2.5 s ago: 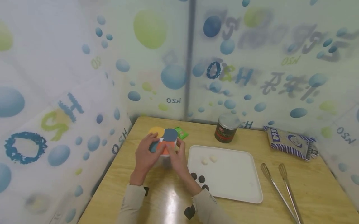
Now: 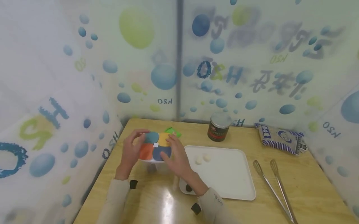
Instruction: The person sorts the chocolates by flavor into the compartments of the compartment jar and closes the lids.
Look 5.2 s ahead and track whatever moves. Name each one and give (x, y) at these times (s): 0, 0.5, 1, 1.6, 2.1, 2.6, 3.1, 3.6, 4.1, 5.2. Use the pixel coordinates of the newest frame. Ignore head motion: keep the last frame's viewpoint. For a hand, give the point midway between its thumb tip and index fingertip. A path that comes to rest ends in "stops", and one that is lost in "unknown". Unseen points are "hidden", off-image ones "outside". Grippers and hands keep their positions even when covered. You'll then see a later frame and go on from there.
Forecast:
metal tongs: (275, 188) (275, 188) (275, 188) (275, 188) (275, 188) (275, 188) (275, 188) (275, 187) (272, 184) (222, 172)
left hand: (149, 136) (158, 149) (157, 154) (154, 147) (150, 145) stops
right hand: (161, 147) (158, 154) (159, 154) (160, 149) (162, 151) (213, 159) (273, 178) (274, 189) (267, 184) (222, 178)

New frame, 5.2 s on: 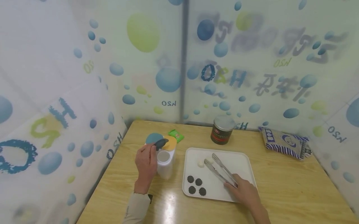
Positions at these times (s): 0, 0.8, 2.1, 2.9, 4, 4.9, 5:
metal tongs: (225, 175) (225, 174) (186, 166) (210, 171) (215, 173) (183, 167) (182, 167)
white chocolate: (201, 164) (201, 164) (201, 164) (201, 164) (202, 163) (166, 154) hidden
right hand: (225, 181) (224, 179) (187, 174) (210, 178) (216, 179) (184, 174) (182, 174)

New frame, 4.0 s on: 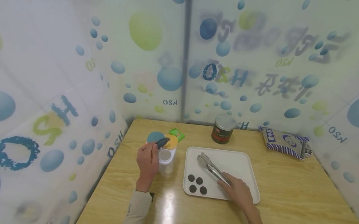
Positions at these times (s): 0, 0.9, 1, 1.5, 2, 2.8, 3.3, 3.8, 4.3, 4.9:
metal tongs: (217, 172) (185, 166) (184, 166) (193, 168) (219, 168) (281, 183) (278, 184) (280, 187) stops
white chocolate: (203, 162) (168, 152) hidden hidden hidden hidden hidden hidden hidden hidden
right hand: (217, 178) (185, 172) (183, 173) (191, 176) (217, 174) (280, 193) (277, 191) (233, 155) (172, 141) (170, 143)

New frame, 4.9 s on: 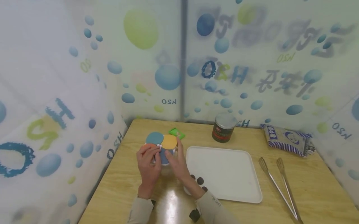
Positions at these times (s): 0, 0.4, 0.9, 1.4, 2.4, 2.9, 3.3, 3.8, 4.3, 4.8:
left hand: (156, 152) (156, 151) (153, 149) (142, 144) (147, 146) (146, 145) (148, 148) (164, 157) (166, 155) (161, 147)
right hand: (169, 143) (169, 137) (167, 136) (170, 139) (173, 138) (173, 145) (165, 152) stops

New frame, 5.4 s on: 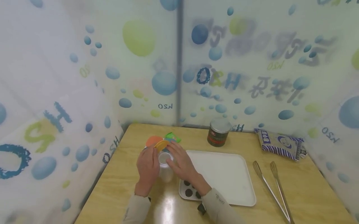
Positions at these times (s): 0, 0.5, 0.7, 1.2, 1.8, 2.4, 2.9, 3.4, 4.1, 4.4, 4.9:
metal tongs: (274, 189) (274, 189) (274, 189) (274, 189) (274, 187) (276, 185) (250, 183) (223, 188) (213, 189) (215, 189) (221, 189)
round dark chocolate: (199, 195) (199, 195) (199, 195) (199, 195) (199, 195) (199, 195) (199, 195) (199, 195) (199, 195) (200, 192) (203, 185)
round dark chocolate: (196, 184) (196, 184) (196, 184) (196, 184) (196, 184) (196, 184) (196, 184) (196, 184) (195, 184) (195, 185) (198, 177)
right hand: (163, 153) (176, 159) (191, 163) (236, 169) (271, 189) (274, 193) (251, 197) (229, 203) (220, 203) (222, 200) (228, 202)

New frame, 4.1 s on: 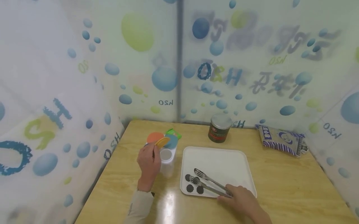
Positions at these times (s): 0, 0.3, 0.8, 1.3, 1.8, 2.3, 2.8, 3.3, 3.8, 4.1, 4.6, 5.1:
metal tongs: (214, 185) (216, 185) (222, 185) (224, 187) (223, 190) (224, 188) (224, 191) (218, 177) (189, 160) (188, 160) (192, 165) (203, 172)
round dark chocolate: (200, 190) (202, 188) (205, 181) (205, 179) (204, 183) (203, 183) (203, 182) (196, 166) (168, 152) (167, 153) hidden hidden
round dark chocolate: (196, 180) (196, 181) (199, 173) stops
right hand: (220, 199) (223, 196) (229, 198) (230, 200) (230, 204) (231, 202) (231, 204) (226, 190) (198, 174) (196, 173) (200, 178) (209, 186)

